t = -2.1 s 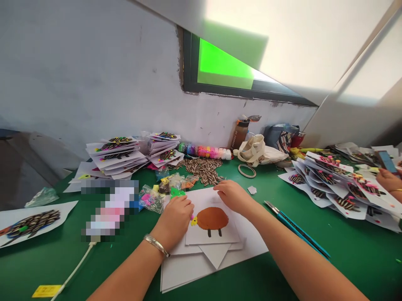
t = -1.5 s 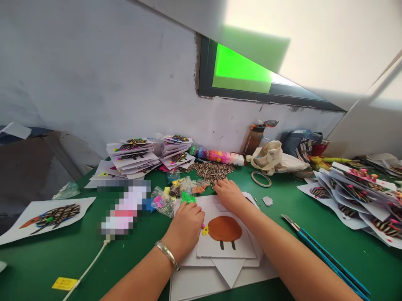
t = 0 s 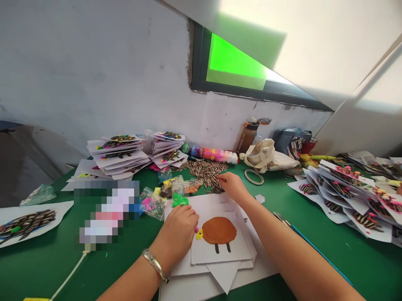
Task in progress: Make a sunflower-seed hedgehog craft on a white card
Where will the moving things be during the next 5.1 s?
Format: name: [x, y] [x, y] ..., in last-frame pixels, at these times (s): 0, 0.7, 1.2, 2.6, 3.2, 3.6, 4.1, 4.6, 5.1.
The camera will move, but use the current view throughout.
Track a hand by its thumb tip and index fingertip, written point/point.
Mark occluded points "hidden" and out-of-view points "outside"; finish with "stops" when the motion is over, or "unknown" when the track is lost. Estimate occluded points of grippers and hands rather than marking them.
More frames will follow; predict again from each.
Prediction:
striped sunflower seed: hidden [222, 189] [205, 227] [207, 225] stops
right hand: [220, 180]/[215, 181] [227, 190]/[221, 190] [213, 224]/[209, 236] [214, 221]/[212, 230] [215, 194]/[211, 198] [217, 185]/[214, 189] [220, 188]/[217, 191] [217, 229]/[206, 233] [214, 228]/[208, 237]

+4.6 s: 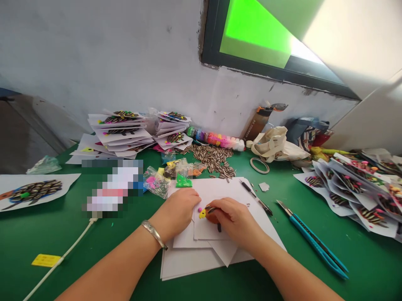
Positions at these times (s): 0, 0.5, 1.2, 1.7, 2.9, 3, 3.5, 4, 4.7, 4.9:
left hand: [194, 203]/[202, 207] [195, 203]/[201, 209] [196, 203]/[201, 209] [195, 204]/[200, 210] [198, 216]/[205, 212] [198, 217]/[205, 212] [195, 217]/[206, 212] stops
right hand: [218, 210]/[207, 213] [216, 209]/[209, 216] [213, 210]/[210, 219] [215, 209]/[214, 221] [218, 209]/[215, 215] [220, 207]/[217, 215] [218, 205]/[215, 212] [221, 205]/[216, 213] [219, 207]/[214, 215] [226, 196]/[217, 195]

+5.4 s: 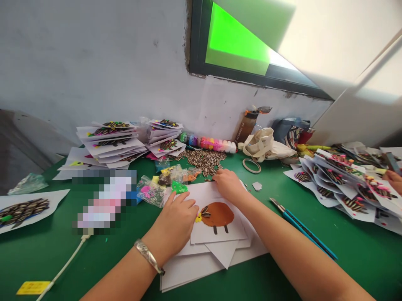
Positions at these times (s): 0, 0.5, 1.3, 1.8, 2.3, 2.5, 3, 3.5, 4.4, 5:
striped sunflower seed: hidden [217, 195] [204, 218] stops
left hand: [193, 213]/[198, 216] [197, 213]/[197, 221] [199, 217]/[199, 224] [201, 218]/[197, 228] [201, 218]/[198, 228] [201, 218]/[198, 228] [199, 218]/[202, 221] [199, 220]/[202, 224] [203, 220]/[204, 222] [200, 216]/[203, 219]
right hand: [218, 180]/[216, 185] [223, 196]/[215, 197] [211, 216]/[204, 223] [210, 222]/[207, 225] [210, 223]/[206, 228] [209, 222]/[206, 229] [216, 212]/[215, 221] [214, 214]/[213, 223] [213, 210]/[210, 217] [211, 216]/[208, 220]

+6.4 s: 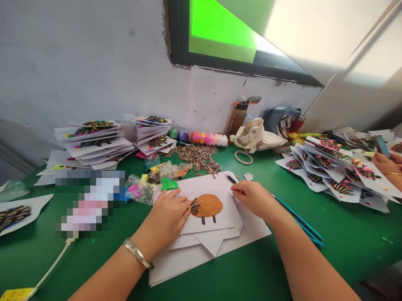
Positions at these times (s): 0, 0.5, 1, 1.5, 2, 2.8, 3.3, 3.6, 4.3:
left hand: [188, 208]/[194, 206] [185, 203]/[188, 206] [190, 207]/[194, 208] [190, 210]/[192, 213] stops
right hand: [236, 190]/[231, 193] [236, 193]/[234, 199] [210, 198]/[203, 201] [205, 193]/[199, 196] [201, 196]/[196, 200] [208, 194]/[201, 197] [202, 198]/[199, 204] [202, 198]/[199, 205] [204, 199]/[203, 209]

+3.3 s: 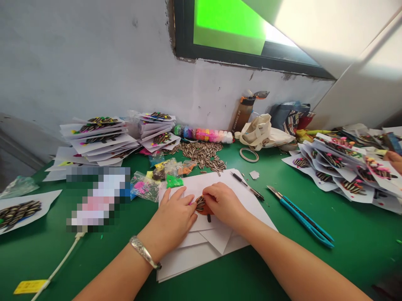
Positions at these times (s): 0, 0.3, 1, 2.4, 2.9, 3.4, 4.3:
striped sunflower seed: hidden hidden hidden [208, 168] [205, 193] stops
right hand: [208, 195]/[204, 201] [207, 196]/[204, 203] [209, 197]/[208, 206] [211, 172]/[208, 174] [209, 191]/[204, 195] [208, 192]/[204, 197] [214, 192]/[207, 198]

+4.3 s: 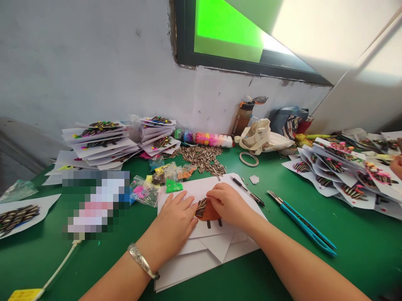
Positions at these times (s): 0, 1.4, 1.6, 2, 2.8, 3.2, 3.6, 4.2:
striped sunflower seed: [219, 178] [220, 176] [220, 175] [209, 204] [205, 206] stops
left hand: [196, 218]/[200, 208] [195, 216]/[196, 218] [197, 216]/[198, 218] [197, 218]/[199, 221] stops
right hand: [214, 197]/[207, 203] [223, 178]/[220, 181] [224, 180]/[219, 183] [215, 204]/[209, 210] [210, 206]/[205, 211] [207, 208]/[206, 217] [213, 206]/[212, 215] [217, 198]/[214, 206]

